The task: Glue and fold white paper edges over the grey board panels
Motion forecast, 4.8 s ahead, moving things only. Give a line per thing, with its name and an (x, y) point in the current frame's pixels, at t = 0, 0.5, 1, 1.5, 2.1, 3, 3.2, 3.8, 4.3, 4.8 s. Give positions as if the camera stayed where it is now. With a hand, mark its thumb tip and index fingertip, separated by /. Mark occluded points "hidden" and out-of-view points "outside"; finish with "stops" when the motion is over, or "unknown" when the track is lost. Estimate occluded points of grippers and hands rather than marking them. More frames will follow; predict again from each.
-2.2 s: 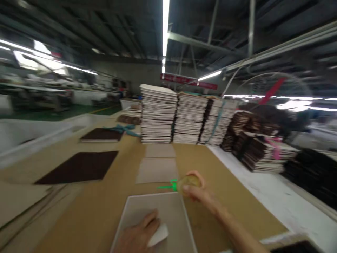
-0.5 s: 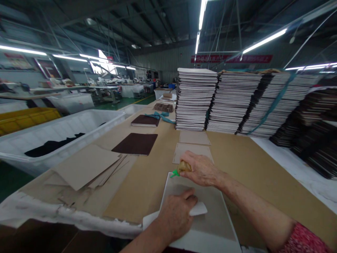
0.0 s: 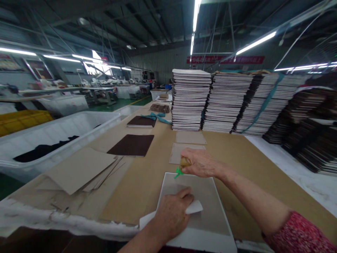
amber glue bottle with green nozzle: (185, 163) (180, 165) (211, 164) (233, 170) (256, 171) (276, 176) stops
bunch of white paper strips: (176, 212) (175, 212) (175, 212) (173, 214) (190, 204) (157, 192) (166, 195) (191, 202) (189, 199) (188, 197)
left hand: (187, 214)/(195, 203) (186, 214)/(195, 201) (184, 213)/(194, 200) (183, 213)/(194, 200) (179, 208)/(191, 196) (171, 177)/(176, 186) (183, 182)/(185, 191) (210, 210)/(206, 216) (205, 206)/(203, 214) (200, 197)/(203, 210)
right hand: (184, 171)/(185, 164) (178, 173)/(180, 165) (209, 172)/(209, 166) (231, 175)/(232, 171) (259, 163)/(252, 167) unknown

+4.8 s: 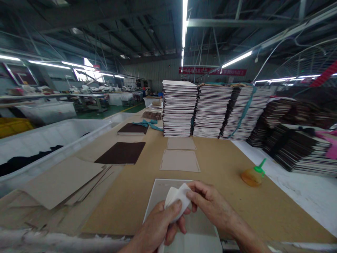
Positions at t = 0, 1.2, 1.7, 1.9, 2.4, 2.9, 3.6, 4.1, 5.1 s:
bunch of white paper strips: (175, 201) (176, 202) (174, 195) (175, 195) (179, 200) (178, 204) (168, 203) (160, 202) (138, 197)
single white paper strip: hidden hidden hidden hidden hidden (188, 196) (186, 201) (188, 199) (175, 202)
left hand: (184, 200)/(189, 213) (184, 200)/(188, 217) (183, 195)/(187, 205) (185, 198)/(185, 207) (185, 201)/(186, 227) (186, 204)/(190, 224) (179, 201)/(179, 209) (173, 206)/(167, 211) (152, 195)/(143, 206)
right hand: (187, 193)/(186, 201) (191, 192)/(193, 205) (207, 221)/(210, 235) unknown

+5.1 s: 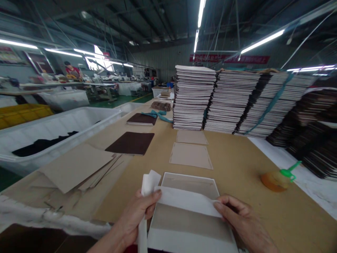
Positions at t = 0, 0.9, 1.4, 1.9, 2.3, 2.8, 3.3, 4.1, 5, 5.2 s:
bunch of white paper strips: (147, 191) (159, 173) (159, 172) (160, 171) (160, 171) (160, 173) (161, 171) (165, 177) (169, 200) (170, 201)
single white paper strip: (187, 201) (189, 181) (189, 179) (188, 177) (188, 177) (188, 179) (187, 177) (189, 180) stops
left hand: (162, 191)/(153, 200) (169, 177)/(163, 172) (168, 175)/(163, 171) (170, 172)/(163, 170) (169, 173)/(163, 171) (169, 174)/(162, 172) (169, 173)/(164, 170) (169, 174)/(168, 175) (156, 204)/(172, 187) (155, 205)/(172, 187)
right hand: (216, 202)/(217, 211) (210, 183)/(213, 183) (210, 179)/(214, 179) (210, 179)/(213, 178) (210, 178)/(213, 178) (210, 180)/(211, 179) (210, 181)/(212, 181) (223, 174)/(220, 178) (201, 202)/(205, 184) (201, 203)/(206, 186)

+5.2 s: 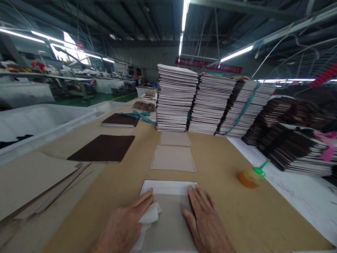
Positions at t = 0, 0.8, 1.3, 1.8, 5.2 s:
grey board panel with white border: (170, 214) (170, 214) (170, 214) (170, 214) (167, 61)
right hand: (184, 211)/(189, 191) (188, 209)/(192, 191) (189, 208)/(193, 190) (188, 210)/(191, 193) (178, 49)/(179, 52)

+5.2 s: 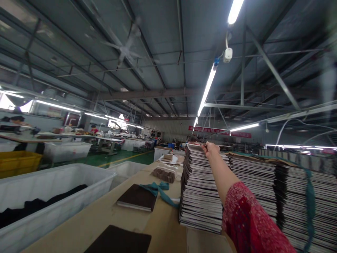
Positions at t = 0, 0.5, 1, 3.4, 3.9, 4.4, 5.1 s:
right hand: (209, 138)/(209, 139) (207, 139)/(207, 140) (204, 148)/(202, 152) (190, 235)/(187, 227) unknown

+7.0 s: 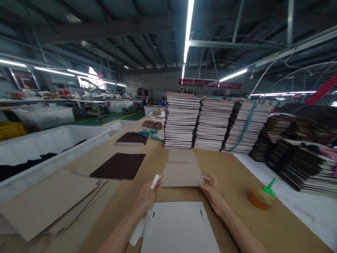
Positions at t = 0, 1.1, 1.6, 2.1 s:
bunch of white paper strips: (146, 208) (142, 204) (132, 211) (120, 217)
plain grey board sheet: (182, 175) (193, 183) (180, 211) (172, 227)
left hand: (161, 181)/(160, 184) (153, 190)/(151, 206) (150, 202)/(144, 212) (140, 214)/(128, 230)
right hand: (201, 181)/(208, 174) (209, 209)/(199, 196) (194, 252)/(185, 236) (218, 206)/(209, 197)

